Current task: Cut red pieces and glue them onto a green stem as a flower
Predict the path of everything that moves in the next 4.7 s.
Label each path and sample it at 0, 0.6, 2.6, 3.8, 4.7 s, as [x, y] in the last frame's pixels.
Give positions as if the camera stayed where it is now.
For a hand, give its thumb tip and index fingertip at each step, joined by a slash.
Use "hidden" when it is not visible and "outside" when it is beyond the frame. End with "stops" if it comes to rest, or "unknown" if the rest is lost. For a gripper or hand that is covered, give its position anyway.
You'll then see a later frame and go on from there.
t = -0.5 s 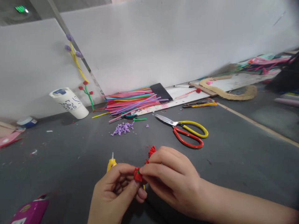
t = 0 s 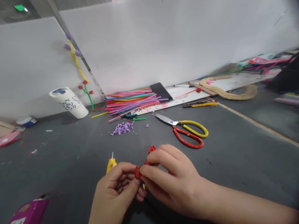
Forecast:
red flower with green stem: [138, 173] [138, 172] [138, 188] hidden [136, 161]
right hand: [145, 174]/[144, 176] [147, 177]/[142, 177] [143, 188]/[146, 193] [143, 180]/[142, 176] [145, 173]/[150, 184]

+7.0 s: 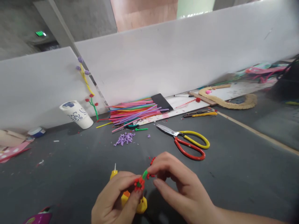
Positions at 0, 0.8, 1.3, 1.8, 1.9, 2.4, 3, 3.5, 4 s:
red flower with green stem: [140, 182] [143, 187] [140, 183] [140, 180] [142, 178] [127, 172] [121, 172] [107, 160] [117, 171]
yellow hot glue gun: [126, 197] [126, 197] [126, 197] [126, 197] [126, 197] [126, 197] [112, 209] [147, 154] [153, 185]
left hand: [138, 185]/[141, 184] [141, 190]/[145, 183] [141, 185]/[145, 180] [140, 184]/[145, 180] [142, 182]/[147, 181] [130, 165]/[132, 172] [125, 169]/[123, 169] [112, 162]/[108, 159] [121, 167]/[119, 168]
right hand: [155, 181]/[146, 179] [148, 187]/[145, 196] [150, 187]/[147, 195] [150, 189]/[148, 197] [149, 187]/[148, 194] [144, 193]/[139, 196] [127, 212]/[123, 199] [144, 164]/[146, 164] [145, 195]/[157, 192]

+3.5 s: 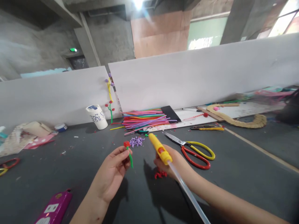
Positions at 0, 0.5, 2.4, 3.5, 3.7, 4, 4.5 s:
red flower with green stem: [128, 151] [136, 161] [139, 163] [121, 149] [131, 155] [141, 163] [145, 164]
yellow hot glue gun: [160, 150] [167, 161] [161, 164] [157, 168] [142, 179] [137, 186] [138, 163]
left hand: [132, 153]/[130, 150] [138, 158]/[137, 159] [143, 160]/[140, 160] [126, 149]/[123, 149] [132, 153]/[130, 154] [143, 160]/[141, 160] [147, 162]/[144, 164]
right hand: [155, 161]/[157, 161] [158, 178]/[167, 180] [157, 183]/[173, 192] [158, 188]/[163, 185] [158, 196]/[147, 188] [141, 191]/[142, 179] [160, 174]/[158, 175]

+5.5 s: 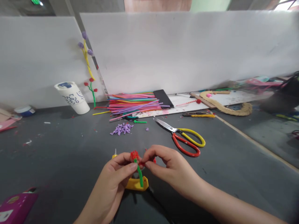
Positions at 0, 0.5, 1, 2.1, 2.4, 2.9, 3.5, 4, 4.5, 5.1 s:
red flower with green stem: [137, 164] [141, 170] [145, 173] [144, 172] [145, 172] stops
small red petal piece: [142, 164] [146, 164] [148, 167] hidden hidden hidden hidden hidden hidden hidden
left hand: [138, 163]/[139, 160] [143, 168]/[141, 169] [148, 172]/[144, 174] [149, 175]/[145, 170] [150, 176]/[146, 171] [150, 177]/[145, 173] [150, 177]/[147, 172] [149, 176]/[147, 173] stops
right hand: [147, 162]/[143, 164] [151, 164]/[152, 169] [154, 167]/[155, 173] [153, 178]/[151, 183] [155, 177]/[148, 177] [154, 176]/[147, 176] [151, 171]/[148, 174] [151, 170]/[147, 173] [155, 174]/[149, 180] [155, 173]/[149, 181]

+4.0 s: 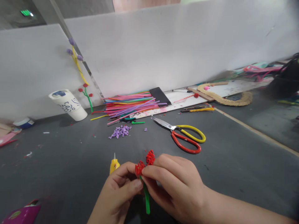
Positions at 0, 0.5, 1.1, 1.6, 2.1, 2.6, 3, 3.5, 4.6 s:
red flower with green stem: [141, 177] [141, 180] [141, 179] [141, 179] [141, 180] [142, 181] [142, 175] [139, 177] [116, 165]
left hand: [145, 181]/[144, 178] [145, 183]/[144, 181] [146, 183]/[144, 181] [146, 182]/[144, 179] [145, 183]/[142, 180] [146, 184]/[143, 180] [145, 184]/[142, 179] [144, 178]/[141, 175] [119, 164]/[120, 161]
right hand: [146, 174]/[143, 178] [150, 179]/[146, 185] [151, 178]/[146, 186] [151, 177]/[144, 182] [147, 174]/[138, 171] [146, 175]/[142, 174] [149, 182]/[145, 188] [149, 175]/[143, 176] [123, 165]/[126, 171]

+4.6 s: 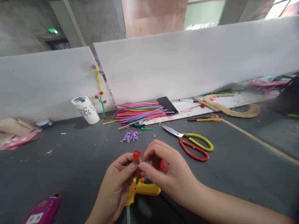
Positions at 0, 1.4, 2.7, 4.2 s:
red flower with green stem: [137, 163] [117, 150] [133, 159] [133, 158]
yellow hot glue gun: [138, 189] [162, 164] [171, 181] [167, 183]
left hand: [140, 162]/[139, 160] [119, 149]/[118, 147] [135, 159]/[135, 154] [137, 159]/[135, 154]
right hand: [143, 164]/[146, 168] [157, 171]/[158, 175] [161, 181]/[173, 191] [164, 184]/[173, 194]

